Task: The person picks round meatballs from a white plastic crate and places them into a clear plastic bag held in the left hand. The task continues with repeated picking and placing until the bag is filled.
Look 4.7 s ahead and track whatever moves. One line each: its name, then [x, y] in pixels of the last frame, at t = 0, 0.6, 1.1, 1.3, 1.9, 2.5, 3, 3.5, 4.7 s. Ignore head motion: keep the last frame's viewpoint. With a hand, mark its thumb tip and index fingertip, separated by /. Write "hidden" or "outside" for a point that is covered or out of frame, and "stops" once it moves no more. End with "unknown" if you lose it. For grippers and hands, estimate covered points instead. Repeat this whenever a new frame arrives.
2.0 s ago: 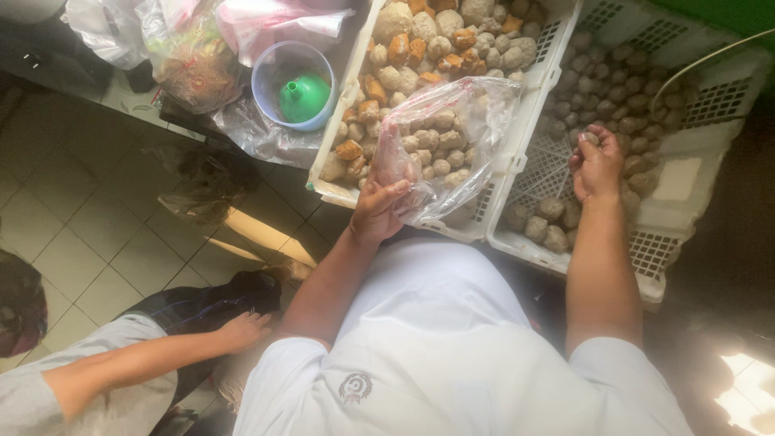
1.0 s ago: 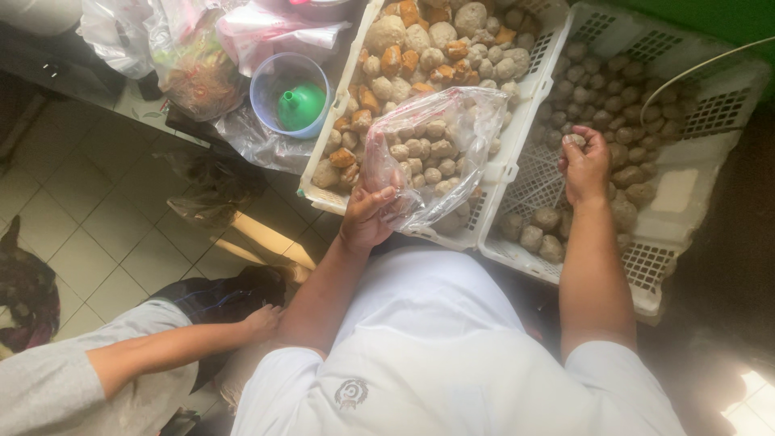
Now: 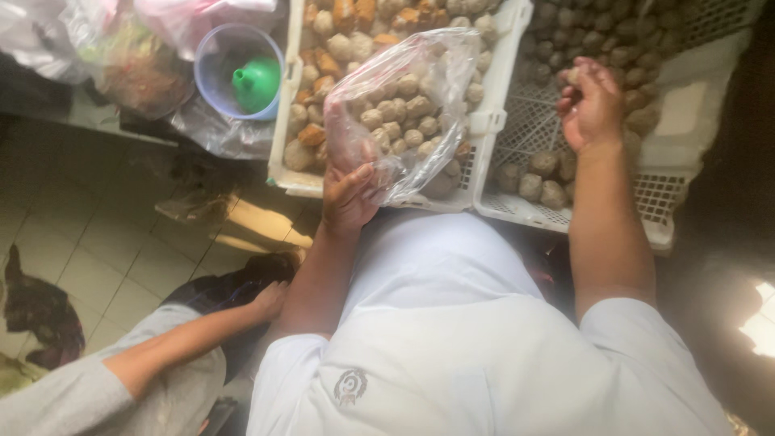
small round meatball: [569, 78] [480, 71] [474, 75] [475, 69] [496, 62] [500, 66] [551, 54] [522, 59] [438, 85]
right hand: [582, 68]/[582, 58] [466, 91]/[477, 55] [468, 87]/[475, 59] [466, 83]/[473, 59] [491, 72]/[495, 43] [502, 78]/[509, 41] [564, 47]/[561, 37] [527, 61]/[537, 38] [441, 93]/[437, 65]

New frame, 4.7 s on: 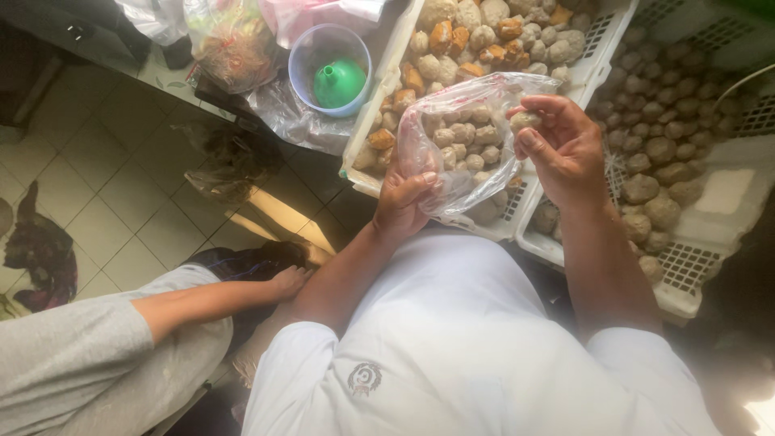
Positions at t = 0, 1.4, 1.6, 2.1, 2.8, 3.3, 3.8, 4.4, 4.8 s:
small round meatball: [524, 122] [450, 162] hidden hidden hidden hidden hidden hidden hidden
small round meatball: hidden hidden hidden hidden [589, 137] [608, 103] hidden hidden hidden
left hand: [431, 181]/[414, 117] [433, 188]/[420, 115] [435, 190]/[420, 127] [432, 178]/[412, 108] [419, 172]/[402, 103] [429, 174]/[412, 104] [424, 178]/[408, 106] stops
right hand: [526, 130]/[528, 104] [446, 165]/[433, 142] [448, 160]/[435, 131] [532, 161]/[536, 158] [588, 128]/[593, 118] [594, 103]/[600, 92] [589, 113]/[586, 103] [591, 128]/[604, 109] [603, 135]/[608, 126]

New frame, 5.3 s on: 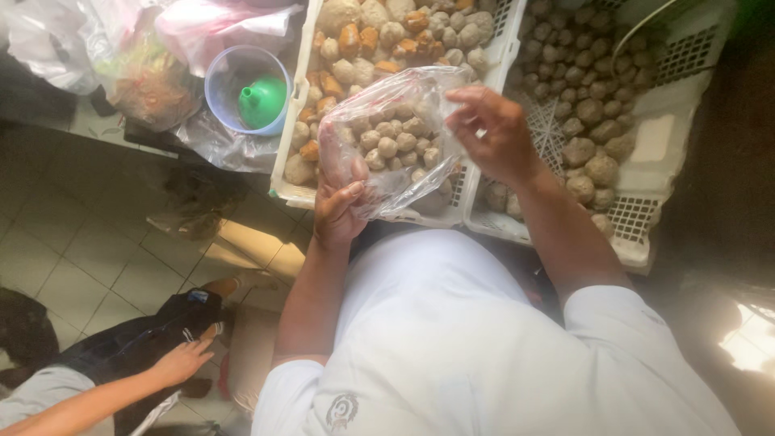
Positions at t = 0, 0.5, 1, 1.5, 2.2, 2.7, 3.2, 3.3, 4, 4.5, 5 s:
clear plastic bag: [394, 139] [397, 141] [398, 134] [394, 133] [392, 135] [395, 137] [409, 146] [402, 144] [396, 135] [395, 132] [396, 115]
small round meatball: hidden hidden hidden hidden hidden [531, 94] [483, 107] hidden hidden hidden hidden
left hand: [360, 190]/[328, 120] [359, 195]/[328, 125] [361, 188]/[334, 119] [364, 187]/[335, 121] [360, 189]/[325, 122] [360, 192]/[332, 122] [376, 196]/[349, 130] [375, 196]/[345, 128] [361, 186]/[332, 120] [360, 186]/[330, 118] [360, 180]/[327, 112]
right hand: [461, 114]/[459, 98] [525, 100]/[524, 92] [541, 110]/[545, 94] [523, 153]/[522, 137] [504, 82]/[509, 66] [522, 92]/[524, 83] [482, 109]/[481, 100] [529, 82]/[530, 72] [542, 112]/[546, 106] [503, 79]/[501, 69] [395, 161]/[380, 141]

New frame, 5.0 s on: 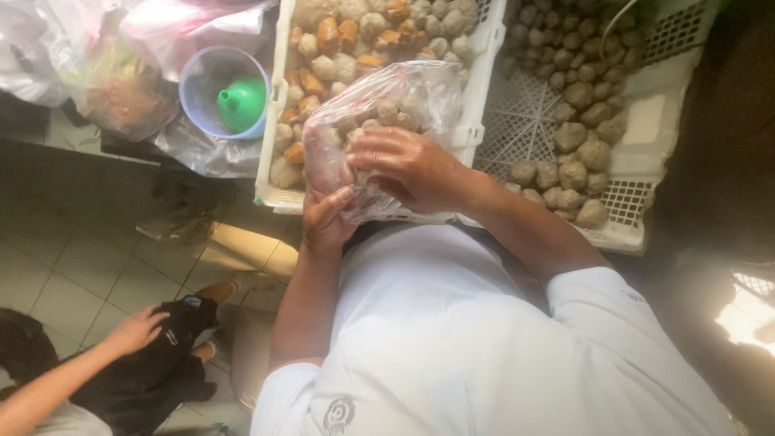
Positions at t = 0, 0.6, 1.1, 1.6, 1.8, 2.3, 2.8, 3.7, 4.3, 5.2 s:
clear plastic bag: [381, 127] [390, 140] [397, 140] [391, 143] [393, 146] [390, 149] [392, 140] stops
left hand: [347, 197]/[310, 127] [352, 193]/[314, 125] [356, 197]/[323, 125] [354, 201]/[320, 132] [357, 200]/[321, 128] [353, 203]/[319, 129] [357, 199]/[316, 128] [359, 196]/[323, 125] [358, 196]/[321, 127] [363, 200]/[328, 126]
right hand: [382, 176]/[366, 156] [510, 86]/[516, 66] [480, 85]/[480, 73] [550, 88]/[563, 66] [553, 95]/[562, 83] [451, 140]/[442, 123] [508, 81]/[513, 68] [446, 140]/[447, 120] [535, 94]/[532, 74] [531, 77]/[532, 63]

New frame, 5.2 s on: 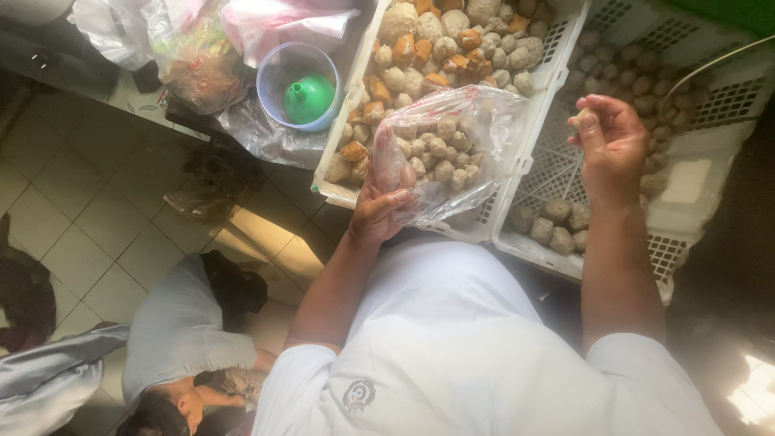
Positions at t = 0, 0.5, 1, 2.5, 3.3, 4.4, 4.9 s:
clear plastic bag: [446, 153] [449, 152] [430, 141] [416, 156] [428, 144] [472, 67] [460, 51]
small round meatball: [585, 120] [536, 121] [443, 149] hidden hidden hidden hidden
left hand: [406, 198]/[387, 125] [405, 197]/[388, 126] [399, 197]/[379, 122] [385, 78]/[388, 65] [524, 170]/[565, 117] [448, 24]/outside outside
right hand: [585, 115]/[588, 102] [542, 130]/[547, 104] [445, 156]/[450, 141] [433, 183]/[445, 153] [585, 198]/[595, 198] [575, 240]/[594, 234] [582, 239]/[595, 235]

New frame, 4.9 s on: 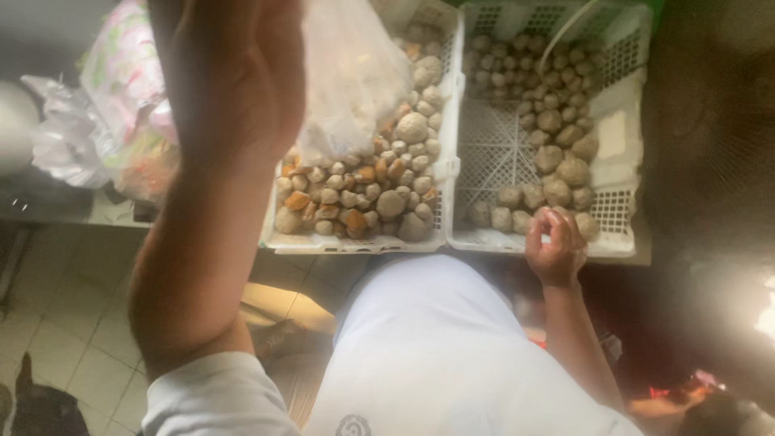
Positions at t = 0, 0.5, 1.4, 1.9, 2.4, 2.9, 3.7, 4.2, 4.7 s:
clear plastic bag: [345, 91] [345, 86] [339, 161] [366, 151] [384, 162] [382, 160] [377, 155] [385, 143] [386, 174]
left hand: outside [257, 114]/[232, 65] [362, 113]/[352, 58] [382, 172]/[379, 123] [380, 204]/[383, 164] [339, 184]/[316, 164] [293, 171]/[278, 145] [340, 150]/[354, 142] [363, 165]/[385, 168]
right hand: [537, 218]/[547, 212] [499, 160]/[505, 135] [462, 135]/[468, 116] [445, 171]/[459, 151] [430, 177]/[440, 161] [433, 178]/[440, 151] [468, 74]/[453, 73] [433, 100]/[450, 78] [377, 122]/[373, 116]

